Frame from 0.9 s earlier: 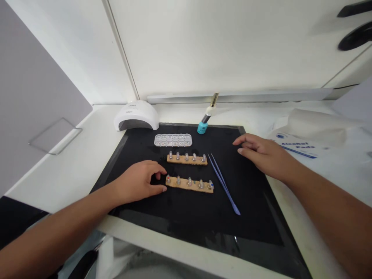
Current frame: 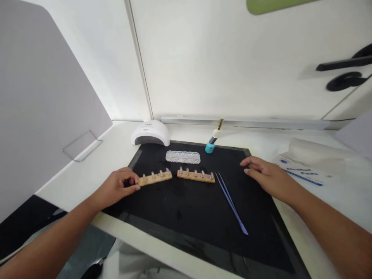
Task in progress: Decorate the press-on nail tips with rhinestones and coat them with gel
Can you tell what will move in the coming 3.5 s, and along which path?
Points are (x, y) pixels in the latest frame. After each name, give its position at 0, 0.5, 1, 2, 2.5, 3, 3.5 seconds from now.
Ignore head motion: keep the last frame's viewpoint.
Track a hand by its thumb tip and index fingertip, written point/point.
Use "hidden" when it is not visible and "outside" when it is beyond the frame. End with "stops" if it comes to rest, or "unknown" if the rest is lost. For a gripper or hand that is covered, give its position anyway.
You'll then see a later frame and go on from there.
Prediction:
wooden strip with five nail tips: (154, 178) (148, 148) (149, 145) (152, 140) stops
left hand: (140, 185)/(139, 183) (140, 154)/(137, 151) (142, 146)/(139, 144) (155, 127)/(154, 120) (158, 128)/(156, 123) (155, 130)/(154, 124) (174, 156)/(175, 152)
right hand: (244, 168)/(241, 166) (251, 165)/(249, 166) (249, 165)/(247, 166) (253, 167)/(250, 168) (252, 168)/(249, 170) (252, 165)/(250, 168) (249, 165)/(248, 169)

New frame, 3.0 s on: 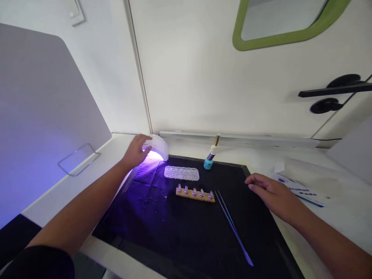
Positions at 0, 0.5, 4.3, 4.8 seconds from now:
left hand: (152, 145)/(151, 138) (171, 172)/(172, 168) unknown
right hand: (248, 183)/(246, 186) (245, 184)/(244, 188) (238, 188)/(241, 195) (239, 191)/(240, 197)

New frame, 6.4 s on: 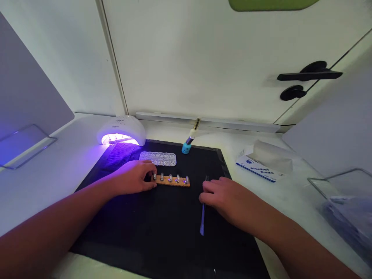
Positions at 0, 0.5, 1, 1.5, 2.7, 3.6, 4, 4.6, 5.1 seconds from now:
wooden strip with five nail tips: (170, 181) (163, 201) (164, 203) (164, 203) (169, 204) (164, 200) stops
blue tweezers: (204, 205) (212, 175) (226, 171) (243, 166) (241, 167) stops
left hand: (155, 184)/(156, 176) (142, 199)/(146, 194) (159, 200)/(173, 192) (161, 198)/(175, 194) (167, 198)/(170, 192) (148, 197)/(167, 187) (150, 194)/(167, 190) (152, 195)/(166, 192) (155, 195)/(161, 192)
right hand: (214, 196)/(208, 207) (212, 177)/(207, 180) unknown

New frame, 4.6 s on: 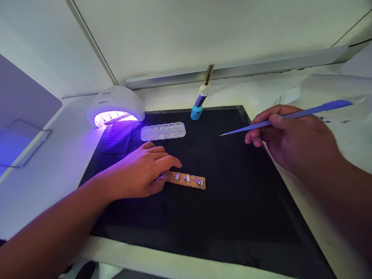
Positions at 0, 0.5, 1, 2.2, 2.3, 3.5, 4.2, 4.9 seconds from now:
wooden strip with five nail tips: (178, 178) (179, 178) (179, 179) (179, 179) (179, 180) (183, 182) (186, 183) (182, 178)
blue tweezers: (286, 118) (285, 117) (285, 117) (279, 120) (282, 119) (291, 114) (289, 113) (305, 108)
left hand: (163, 174)/(179, 168) (167, 173)/(174, 169) (168, 176)/(174, 164) (170, 184)/(188, 162) (175, 185)/(191, 162) (185, 185)/(202, 168) (187, 181)/(202, 171) (152, 134)/(158, 124)
right hand: (258, 118)/(256, 123) (258, 118)/(256, 122) (257, 116)/(256, 122) (255, 118)/(254, 123) (257, 116)/(256, 121) (266, 104)/(267, 113) (264, 107)/(266, 112) (262, 109)/(276, 108)

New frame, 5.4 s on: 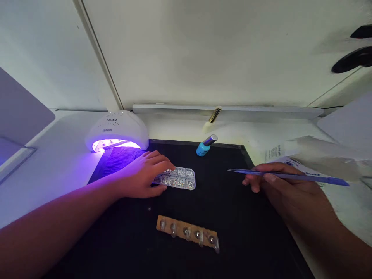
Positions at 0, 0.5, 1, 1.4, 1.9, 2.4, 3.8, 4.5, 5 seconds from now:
blue tweezers: (287, 176) (341, 209) (242, 171) (236, 175) (234, 178) (231, 190) (225, 196) (216, 195) (216, 196)
clear rhinestone box: (169, 177) (175, 182) (177, 188) (171, 189) (177, 188) (179, 189) (175, 188) stops
left hand: (164, 183)/(173, 171) (172, 194)/(180, 176) (179, 195)/(183, 185) (169, 192)/(172, 184) (177, 192)/(181, 187) (177, 191)/(178, 186) (177, 181)/(182, 188) stops
right hand: (260, 172)/(259, 168) (274, 198)/(270, 191) (217, 176)/(213, 175) (209, 180)/(208, 182) (204, 184)/(204, 186) (206, 195)/(203, 196) (195, 204)/(192, 202) (188, 196)/(186, 196) (187, 196)/(186, 197)

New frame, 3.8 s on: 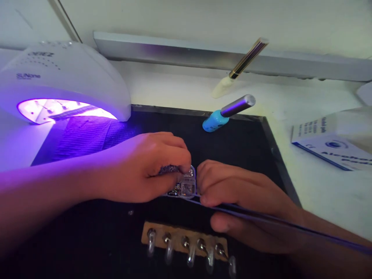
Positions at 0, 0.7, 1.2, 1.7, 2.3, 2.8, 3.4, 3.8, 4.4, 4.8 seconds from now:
blue tweezers: (288, 225) (261, 215) (260, 216) (258, 214) (258, 212) (267, 197) (262, 204) (262, 212) (261, 221) (263, 218)
right hand: (213, 226)/(204, 215) (198, 205)/(191, 200) (194, 204)/(192, 201) (194, 203)/(191, 200) (202, 204)/(193, 199) (216, 196)/(204, 195) (206, 203)/(199, 199) (201, 207)/(197, 204) (202, 212)/(198, 207) (199, 205)/(196, 203)

